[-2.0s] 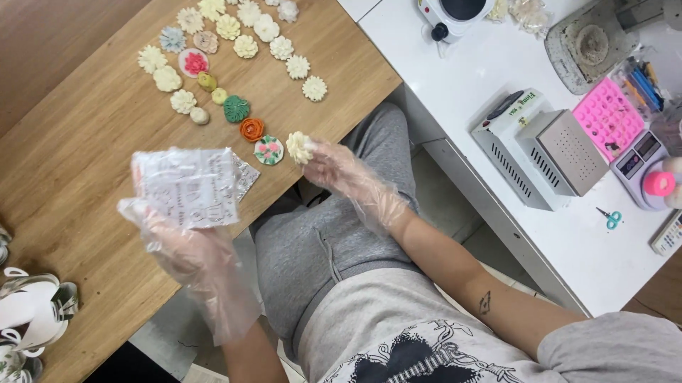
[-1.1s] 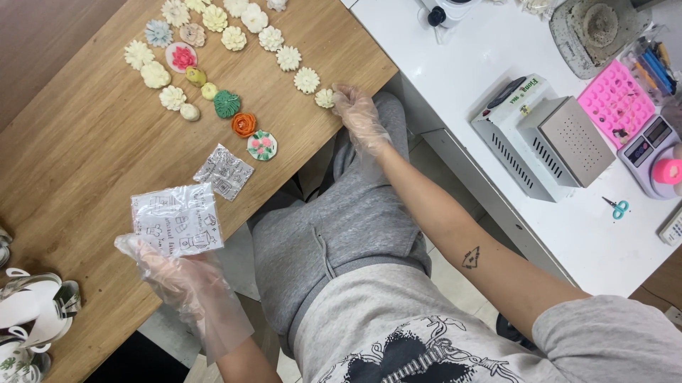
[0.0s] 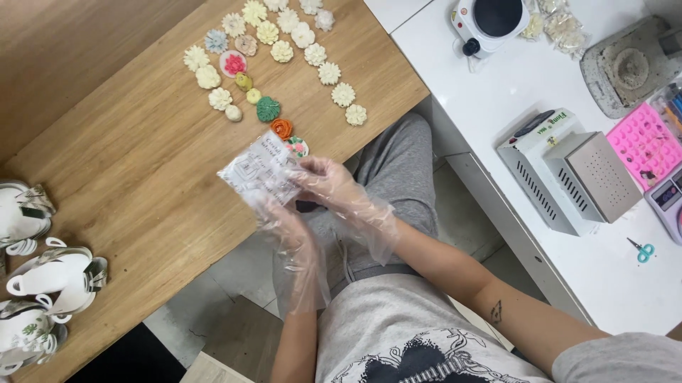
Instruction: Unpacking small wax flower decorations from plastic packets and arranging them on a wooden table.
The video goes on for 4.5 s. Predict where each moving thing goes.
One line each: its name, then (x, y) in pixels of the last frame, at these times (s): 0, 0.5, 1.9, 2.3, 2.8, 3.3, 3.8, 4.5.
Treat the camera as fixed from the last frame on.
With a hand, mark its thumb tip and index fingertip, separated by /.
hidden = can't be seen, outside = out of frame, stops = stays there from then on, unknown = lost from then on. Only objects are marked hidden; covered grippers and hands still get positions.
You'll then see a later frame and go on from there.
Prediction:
printed plastic packet: (262, 172) (315, 191) (267, 170) (265, 165) (259, 169) (264, 173) (265, 175) (271, 173)
left hand: (267, 199)/(258, 187) (277, 184)/(247, 150) (224, 177)/(226, 183) (246, 181)/(220, 170) (228, 200)/(214, 194) (234, 208)/(226, 201) (241, 206)/(236, 200) (239, 201)/(233, 194)
right hand: (289, 176)/(284, 172) (315, 178)/(300, 158) (263, 170)/(269, 174) (261, 161)/(274, 164) (259, 160)/(270, 166) (271, 171)/(280, 177) stops

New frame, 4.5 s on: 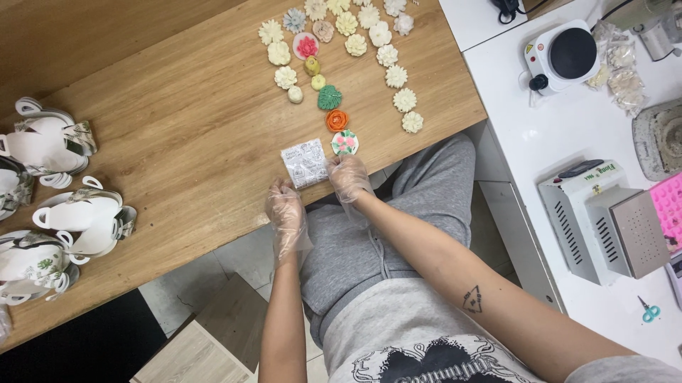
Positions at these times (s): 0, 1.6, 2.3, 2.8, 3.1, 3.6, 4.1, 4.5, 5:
printed plastic packet: hidden hidden (624, 106) (527, 165) (464, 169) (386, 167) (399, 190) (422, 181) (405, 189)
left hand: (282, 184)/(278, 176) (339, 188)/(326, 162) (358, 214)/(328, 191) (445, 165)/(432, 144) (446, 183)/(441, 149) (402, 187)/(398, 166) (396, 211)/(384, 172) (346, 203)/(314, 162) (381, 201)/(373, 174)
right hand: (326, 161)/(332, 168) (610, 115)/(648, 85) (602, 109)/(625, 110) (548, 153)/(514, 145) (503, 145)/(460, 138) (429, 205)/(420, 155) (440, 181)/(432, 145) (472, 159)/(469, 124) (439, 272)/(447, 251)

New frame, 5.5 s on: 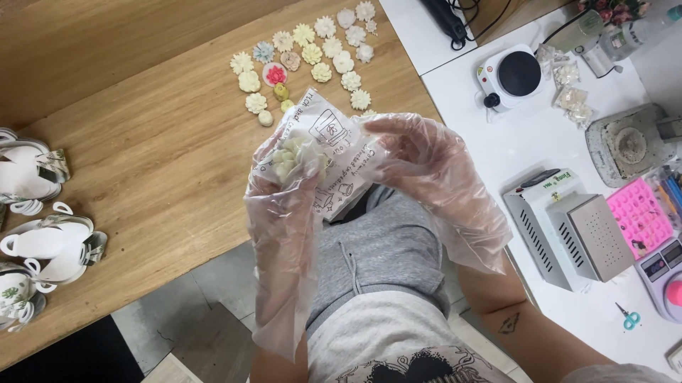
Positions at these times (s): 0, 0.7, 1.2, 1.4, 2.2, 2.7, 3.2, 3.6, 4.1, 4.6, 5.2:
printed plastic packet: (320, 154) (328, 145) (321, 141) (320, 139) (322, 140) (325, 153) (325, 157) (334, 163) (345, 178) (346, 191) (278, 147)
cream wax flower: (294, 157) hidden hidden hidden hidden hidden hidden hidden hidden hidden (353, 168)
left hand: (314, 166)/(289, 130) (340, 177)/(276, 115) (339, 169)/(263, 112) (342, 166)/(261, 107) (341, 166)/(255, 116) (334, 168)/(288, 129) (325, 158)/(294, 133) (327, 158)/(299, 132) (318, 159)/(326, 140) (324, 172)/(322, 173) (262, 158)/(271, 147)
right hand: (376, 176)/(370, 124) (382, 197)/(383, 181) (376, 189)/(383, 161) (377, 198)/(388, 158) (383, 165)/(380, 156) (370, 162)/(381, 128) (387, 149)/(381, 147) (375, 152)/(375, 128) (371, 173)/(363, 168) (352, 186)/(339, 186) (358, 186)/(366, 169)

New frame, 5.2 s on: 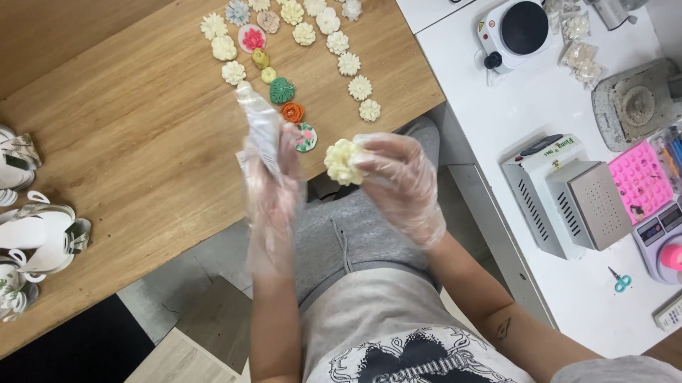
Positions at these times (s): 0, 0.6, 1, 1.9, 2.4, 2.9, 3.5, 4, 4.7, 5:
printed plastic packet: (262, 128) (271, 138) (245, 163) (238, 181) (243, 181) (239, 191) (227, 204) (261, 185) (326, 134) (334, 166)
cream wax flower: (344, 162) (317, 178) (372, 144) (382, 126) (385, 125) (367, 97) (323, 49) stops
left hand: (245, 140)/(254, 127) (279, 143)/(295, 117) (254, 167)/(260, 157) (242, 183)/(250, 173) (247, 186)/(254, 175) (243, 195)/(250, 183) (231, 204)/(236, 194) (240, 184)/(263, 182) (311, 149)/(293, 137) (323, 154)/(319, 146)
right hand: (351, 177)/(359, 162) (320, 203)/(332, 176) (361, 161)/(375, 125) (376, 138)/(394, 108) (375, 134)/(395, 108) (360, 110)/(378, 78) (324, 60)/(328, 27) (337, 63)/(357, 46) (340, 132)/(339, 122) (337, 154)/(331, 145)

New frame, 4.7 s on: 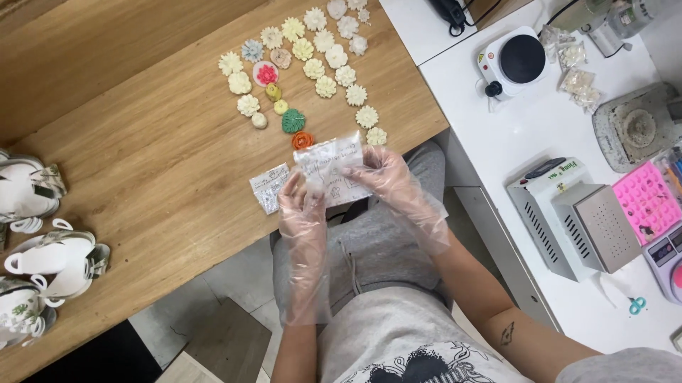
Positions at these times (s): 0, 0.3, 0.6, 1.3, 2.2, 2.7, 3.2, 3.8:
printed plastic packet: (332, 170) (342, 204) (349, 212) (373, 225) (336, 259) (295, 232) (286, 200) (269, 198)
left hand: (319, 185)/(301, 174) (331, 191)/(326, 183) (329, 196)/(330, 188) (343, 211)/(345, 194) (318, 236)/(329, 218) (283, 239)/(291, 224) (258, 239)/(253, 235) (263, 238)/(255, 226)
right hand: (346, 169)/(345, 158) (344, 192)/(338, 182) (355, 180)/(353, 179) (371, 189)/(369, 185) (364, 241)/(346, 222) (323, 254)/(305, 211) (299, 190)/(306, 193) (281, 192)/(290, 193)

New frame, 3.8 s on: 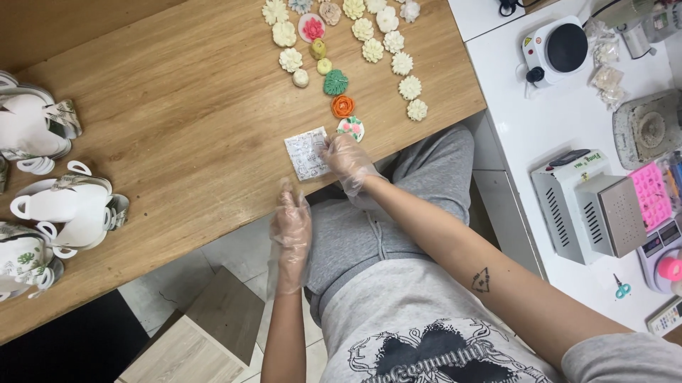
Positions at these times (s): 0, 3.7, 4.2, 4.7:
printed plastic packet: hidden (630, 102) (480, 18) (465, 61)
right hand: (317, 150)/(325, 154) (615, 95)/(623, 101) (483, 33)/(487, 12) (480, 53)/(453, 38)

